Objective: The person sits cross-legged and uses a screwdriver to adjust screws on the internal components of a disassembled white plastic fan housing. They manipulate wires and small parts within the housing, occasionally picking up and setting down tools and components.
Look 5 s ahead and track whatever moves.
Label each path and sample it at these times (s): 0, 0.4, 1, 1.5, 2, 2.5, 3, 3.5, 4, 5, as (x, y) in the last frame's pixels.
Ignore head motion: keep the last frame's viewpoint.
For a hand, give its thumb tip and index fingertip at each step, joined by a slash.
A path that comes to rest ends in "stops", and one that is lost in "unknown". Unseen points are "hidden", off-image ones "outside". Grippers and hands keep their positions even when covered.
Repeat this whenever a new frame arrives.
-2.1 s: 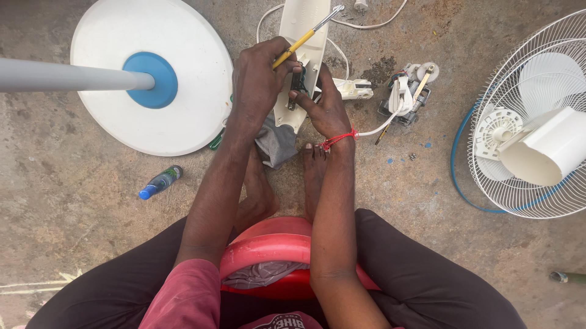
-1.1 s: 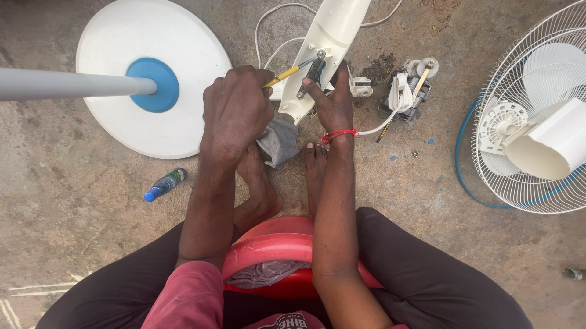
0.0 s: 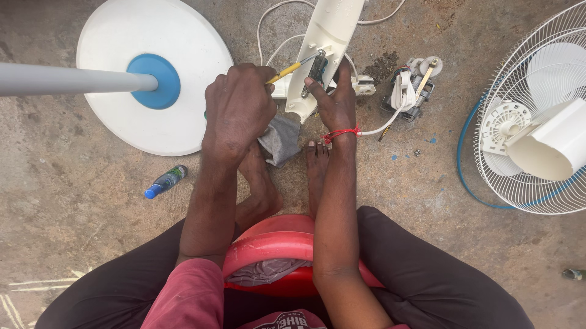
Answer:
screwdriver with green handle and yellow shaft: (269, 82) (261, 83) (260, 85) (255, 88) (253, 87) (250, 94) (247, 90) (230, 76) (258, 70) (276, 85)
white fan housing cover with blue buttons: (325, 46) (322, 47) (321, 47) (315, 49) (314, 49) (307, 49) (304, 50) (327, 47) (331, 40) (330, 42)
left hand: (269, 86)/(272, 79) (263, 77)/(272, 72) (276, 83)/(270, 75) (276, 81)/(274, 70) (271, 81)/(277, 75) (277, 84)/(279, 77) (281, 65)/(280, 59) (247, 78)/(239, 61) (261, 82)/(259, 61) (273, 99)/(278, 80)
right hand: (306, 82)/(333, 52) (305, 84)/(331, 53) (305, 85)/(328, 54) (303, 87)/(324, 53) (303, 87)/(324, 55) (299, 87)/(320, 51) (295, 88)/(316, 52) (309, 84)/(335, 57) (311, 75)/(337, 49) (311, 76)/(339, 49)

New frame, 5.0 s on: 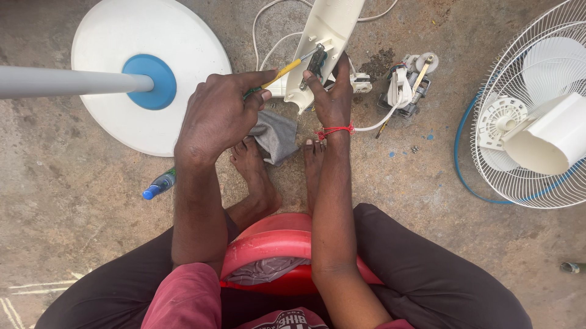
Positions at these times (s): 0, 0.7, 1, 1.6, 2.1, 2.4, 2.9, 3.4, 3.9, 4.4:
screwdriver with green handle and yellow shaft: (269, 82) (272, 83) (282, 85) (273, 80) (275, 82) (281, 78) (293, 72) (237, 58) (269, 107) (282, 98)
white fan housing cover with blue buttons: (324, 40) (324, 42) (327, 41) (329, 40) (329, 41) (329, 42) (331, 43) (355, 51) (357, 81) (347, 43)
left hand: (267, 97)/(272, 78) (268, 93)/(273, 76) (278, 98)/(282, 79) (266, 89)/(268, 75) (271, 94)/(272, 81) (274, 91)/(279, 76) (280, 91)/(280, 82) (253, 74)/(234, 63) (292, 128)/(286, 107) (307, 118)/(299, 94)
right hand: (306, 74)/(334, 47) (308, 76)/(333, 47) (310, 74)/(337, 46) (310, 77)/(338, 46) (312, 79)/(338, 48) (312, 81)/(336, 51) (311, 83)/(332, 55) (321, 87)/(328, 56) (336, 104)/(336, 73) (328, 97)/(342, 76)

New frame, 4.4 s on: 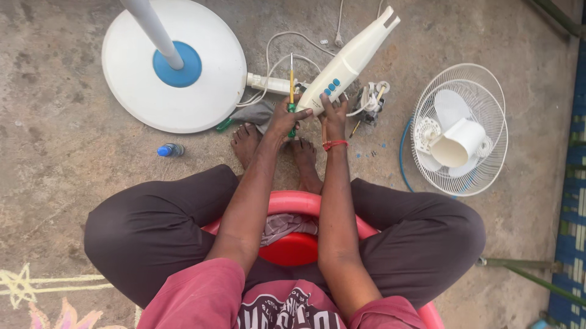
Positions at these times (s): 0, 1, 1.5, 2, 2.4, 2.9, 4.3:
screwdriver with green handle and yellow shaft: (292, 97) (293, 98) (295, 96) (293, 93) (294, 92) (302, 87) (290, 66)
white fan housing cover with blue buttons: (346, 64) (350, 66) (348, 66) (349, 62) (351, 61) (349, 67) (310, 66)
left hand: (311, 112)/(304, 98) (310, 117)/(303, 98) (312, 115)/(304, 95) (311, 111)/(303, 92) (311, 110)/(304, 93) (318, 102)/(313, 94) (303, 73)/(297, 71)
right hand: (329, 98)/(336, 89) (333, 94)/(337, 90) (339, 90)/(340, 88) (320, 97)/(339, 85) (348, 91)/(336, 85) (346, 93)/(333, 86) (299, 95)/(301, 86)

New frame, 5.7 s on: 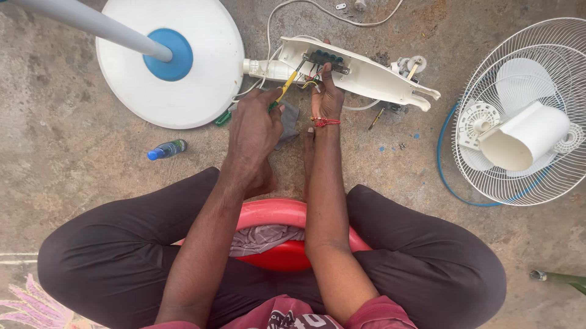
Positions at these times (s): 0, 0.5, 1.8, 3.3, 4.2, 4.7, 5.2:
screwdriver with green handle and yellow shaft: (282, 93) (280, 96) (280, 87) (309, 98) (306, 101) (298, 113) (293, 110)
white fan housing cover with blue buttons: (357, 71) (358, 75) (351, 77) (345, 72) stops
left hand: (280, 107)/(278, 91) (282, 104)/(278, 90) (263, 119)/(272, 92) (295, 127)/(299, 103) (297, 124)/(297, 104) (299, 122)/(298, 101) (292, 122)/(296, 97)
right hand: (327, 68)/(333, 57) (327, 69)/(337, 54) (319, 70)/(332, 55) (306, 72)/(310, 66) (305, 70)/(313, 62) stops

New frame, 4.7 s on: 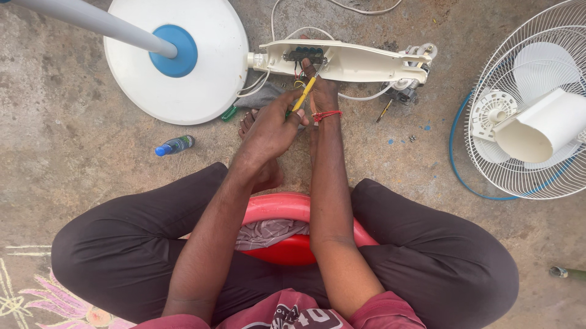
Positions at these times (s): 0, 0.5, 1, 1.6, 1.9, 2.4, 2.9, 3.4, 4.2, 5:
screwdriver with green handle and yellow shaft: (299, 103) (295, 101) (300, 88) (269, 88) (274, 95) (271, 94) (272, 94) (276, 92) (277, 94) (271, 92)
left hand: (301, 113)/(300, 91) (294, 113)/(298, 87) (290, 118)/(296, 87) (267, 106)/(269, 79) (273, 104)/(276, 81) (274, 103)/(272, 83) (276, 104)/(272, 84) (273, 98)/(272, 87) (274, 97)/(274, 88) (263, 90)/(275, 81)
right hand: (304, 61)/(317, 44) (304, 63)/(316, 46) (304, 62)/(315, 48) (321, 59)/(332, 48) (316, 59)/(325, 43) (314, 59)/(325, 44) (313, 58)/(323, 44) (316, 59)/(326, 44) stops

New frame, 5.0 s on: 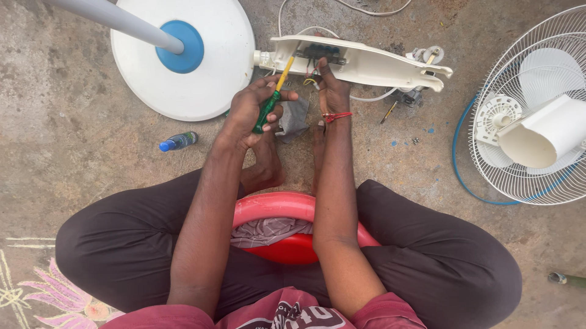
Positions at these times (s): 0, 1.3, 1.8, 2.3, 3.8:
screwdriver with green handle and yellow shaft: (277, 89) (286, 91) (286, 93) (286, 93) (265, 91)
white fan housing cover with blue buttons: (359, 63) (365, 62) (371, 66) (370, 66) (327, 42)
left hand: (270, 87)/(282, 78) (276, 89)/(290, 82) (280, 91)/(293, 77) (282, 89)/(293, 75) (286, 88)/(277, 88)
right hand: (322, 61)/(331, 44) (333, 57)/(341, 45) (338, 58)/(353, 39) (337, 58)/(353, 39) (318, 75)/(326, 46)

